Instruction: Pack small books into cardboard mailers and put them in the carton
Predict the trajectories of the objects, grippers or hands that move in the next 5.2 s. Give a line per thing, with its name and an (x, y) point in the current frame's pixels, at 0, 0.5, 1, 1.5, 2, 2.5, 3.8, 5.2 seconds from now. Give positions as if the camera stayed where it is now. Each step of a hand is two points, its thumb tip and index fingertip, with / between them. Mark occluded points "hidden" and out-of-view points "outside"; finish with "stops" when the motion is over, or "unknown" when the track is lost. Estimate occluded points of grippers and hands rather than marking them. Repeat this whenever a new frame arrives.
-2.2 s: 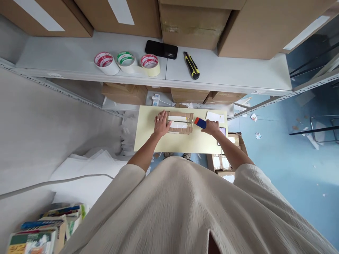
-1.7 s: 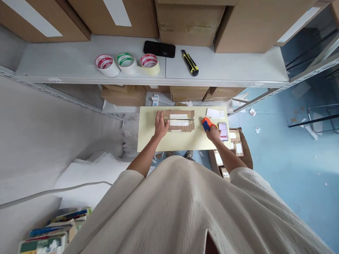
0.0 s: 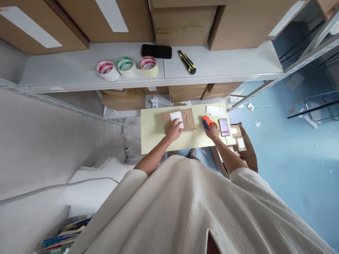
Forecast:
small cardboard mailer: (179, 121) (179, 120) (181, 118) (183, 119) (183, 119) (186, 121) (182, 120) (187, 120)
orange and blue tape dispenser: (208, 123) (209, 122) (217, 122) (216, 124) (218, 125) (211, 133) (204, 136) (210, 136)
left hand: (181, 129)/(183, 123) (188, 130)/(190, 121) (194, 119)/(195, 114) (204, 117)/(202, 114) (203, 116)/(200, 107) (197, 118)/(196, 107) (196, 122)/(196, 120) (196, 120)/(196, 114)
right hand: (206, 129)/(208, 125) (206, 127)/(206, 126) (215, 124)/(215, 126) (209, 132)/(213, 128) (211, 132)/(215, 129) (206, 139)/(208, 137) (199, 141)/(199, 140) (210, 140)/(208, 140)

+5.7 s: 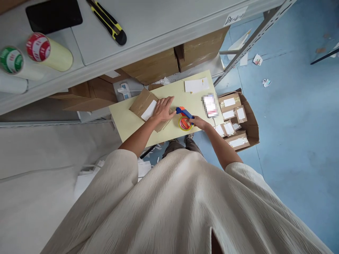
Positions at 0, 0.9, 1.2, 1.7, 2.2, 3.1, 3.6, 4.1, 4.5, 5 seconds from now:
small cardboard mailer: (151, 110) (152, 108) (149, 106) (151, 109) (152, 110) (150, 103) (150, 102) (151, 102) (150, 113) (152, 116)
orange and blue tape dispenser: (185, 118) (187, 124) (187, 121) (186, 122) (184, 124) (186, 125) (183, 127) (180, 125) (190, 118) (179, 33)
left hand: (176, 115)/(174, 97) (173, 101)/(170, 90) (175, 114)/(178, 103) (163, 85)/(160, 82) (170, 103)/(165, 93) (175, 108)/(173, 95) (177, 107)/(174, 102) (176, 107)/(174, 102) (166, 102)/(166, 99) (151, 110)/(149, 102)
right hand: (186, 122)/(188, 121) (189, 129)/(188, 126) (189, 126)/(189, 123) (187, 126)/(187, 124) (187, 128)/(186, 126) (187, 128)/(187, 126) (185, 131)/(183, 127) (184, 130)/(185, 124) (193, 116)/(195, 118) (191, 50)/(189, 34)

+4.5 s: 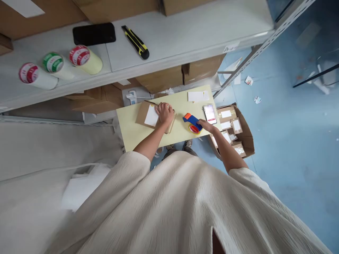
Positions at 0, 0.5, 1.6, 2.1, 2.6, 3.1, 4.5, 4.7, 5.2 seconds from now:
orange and blue tape dispenser: (192, 123) (190, 54) (181, 33) stops
left hand: (171, 108)/(171, 105) (157, 114)/(156, 107) (146, 111)/(142, 102) (137, 109)/(133, 104) (143, 124)/(142, 114) (150, 120)/(152, 110) (188, 116)/(192, 113) (190, 114)/(192, 112) (191, 110)/(190, 105)
right hand: (195, 121)/(196, 124) (199, 66)/(198, 55) unknown

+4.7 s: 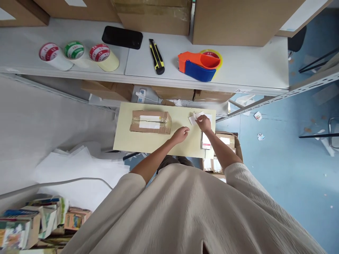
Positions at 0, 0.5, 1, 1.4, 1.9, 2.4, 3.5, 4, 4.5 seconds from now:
left hand: (187, 133)/(190, 131) (190, 129)/(191, 123) (194, 127)/(193, 119) (195, 126)/(195, 118) (198, 126)/(197, 118) (195, 120)/(197, 117) (184, 116)/(184, 118) (183, 118)/(184, 120) (187, 118)/(187, 118)
right hand: (196, 119)/(196, 120) (199, 119)/(206, 116) (198, 120)/(201, 116) (199, 122)/(202, 117) (204, 121)/(204, 116) (202, 117)/(199, 116) stops

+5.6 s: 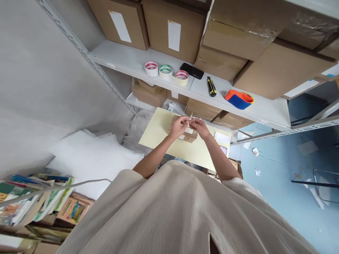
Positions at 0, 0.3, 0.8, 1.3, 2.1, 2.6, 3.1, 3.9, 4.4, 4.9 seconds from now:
white shipping label: (190, 121) (176, 123) (165, 120) (166, 116) (145, 121) (135, 122) (134, 121) (185, 117) (185, 125) (185, 127)
label backing paper: hidden hidden hidden hidden (125, 121) (103, 128) hidden hidden hidden hidden
left hand: (188, 122)/(189, 120) (173, 120)/(175, 119) (164, 119)/(166, 117) (164, 118)/(165, 117) (115, 118)/(107, 119) (99, 124)/(95, 127) (126, 118)/(122, 118) (177, 118)/(175, 114) (177, 123)/(176, 116) (177, 126)/(179, 120)
right hand: (188, 121)/(191, 124) (172, 120)/(175, 122) (161, 119)/(165, 122) (163, 118)/(166, 120) (155, 119)/(156, 120) (138, 122)/(138, 122) (134, 124)/(135, 121) (192, 120)/(193, 124) (192, 128)/(195, 127) (191, 132)/(193, 129)

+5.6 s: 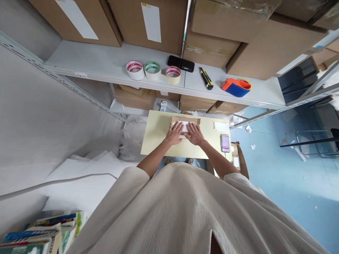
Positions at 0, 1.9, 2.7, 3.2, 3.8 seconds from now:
small cardboard mailer: (185, 128) (262, 169) (280, 181) (265, 181) (245, 175)
white shipping label: (185, 127) (259, 167) (279, 181) (265, 181) (245, 175)
left hand: (181, 139)/(184, 125) (239, 163)/(242, 151) (267, 173)/(268, 166) (254, 176)/(253, 168) (238, 175)/(236, 169)

